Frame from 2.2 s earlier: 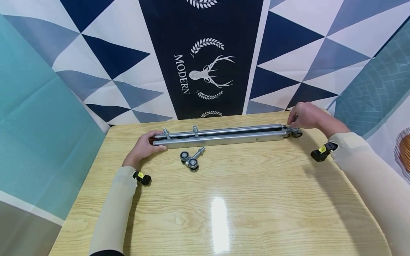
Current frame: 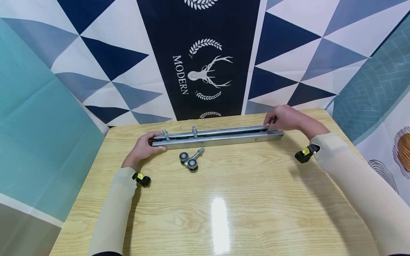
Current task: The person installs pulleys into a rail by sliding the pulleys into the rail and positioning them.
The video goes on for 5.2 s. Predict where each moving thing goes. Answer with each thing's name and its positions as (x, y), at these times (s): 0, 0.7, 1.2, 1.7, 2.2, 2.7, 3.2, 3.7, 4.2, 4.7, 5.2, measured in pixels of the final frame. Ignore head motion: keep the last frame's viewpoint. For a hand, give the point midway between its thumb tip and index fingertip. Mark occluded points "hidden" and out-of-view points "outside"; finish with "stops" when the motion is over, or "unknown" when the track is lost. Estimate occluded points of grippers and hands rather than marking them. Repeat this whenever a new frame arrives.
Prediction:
metal four-wheel pulley with bolt: (268, 129) (266, 129) (257, 130) (245, 130) (236, 131) (229, 131) stops
right hand: (275, 125) (274, 123) (264, 124) (252, 125) (242, 125) (235, 126) (235, 126) (235, 126) (233, 127) (234, 126) (235, 118)

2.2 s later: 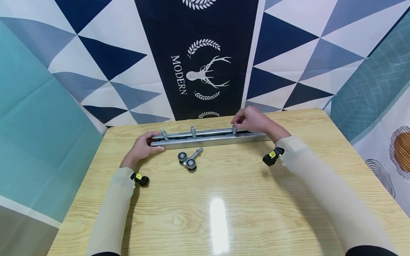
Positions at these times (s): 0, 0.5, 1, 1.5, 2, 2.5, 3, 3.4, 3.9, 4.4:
right hand: (240, 125) (233, 126) (233, 126) (233, 127) (232, 127) (232, 127) (233, 119) (229, 121) (217, 138) (206, 154)

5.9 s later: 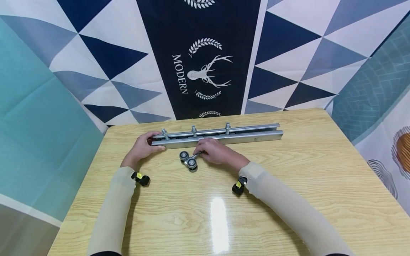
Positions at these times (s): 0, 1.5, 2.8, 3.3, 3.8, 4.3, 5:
metal four-wheel pulley with bolt: (190, 159) (196, 160) (198, 164) (198, 164) (200, 164) (202, 163) (211, 163)
right hand: (203, 156) (207, 153) (195, 152) (202, 157) (204, 157) (205, 160) (215, 160)

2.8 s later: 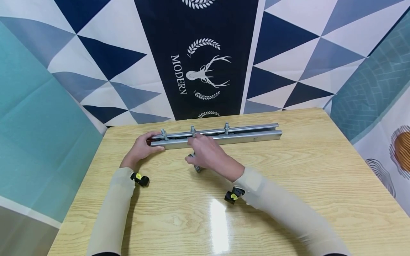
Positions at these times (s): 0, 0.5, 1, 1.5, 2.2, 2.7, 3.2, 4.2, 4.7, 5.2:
metal four-wheel pulley with bolt: (197, 164) (197, 165) (199, 164) (201, 163) (210, 163) (219, 159) (240, 152) (279, 132) (291, 126) (291, 129)
right hand: (194, 152) (201, 157) (203, 157) (204, 160) (214, 160) (226, 155) (248, 149) (293, 124) (302, 120) (303, 124)

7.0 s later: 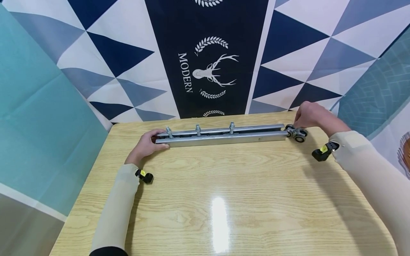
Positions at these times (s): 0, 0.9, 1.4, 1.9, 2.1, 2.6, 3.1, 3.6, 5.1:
metal four-wheel pulley with bolt: (296, 133) (296, 131) (294, 132) (295, 132) (295, 132) (294, 133) (290, 132) (284, 130) hidden
right hand: (302, 126) (305, 124) (301, 126) (300, 124) (301, 124) (302, 123) (297, 123) (291, 122) unknown

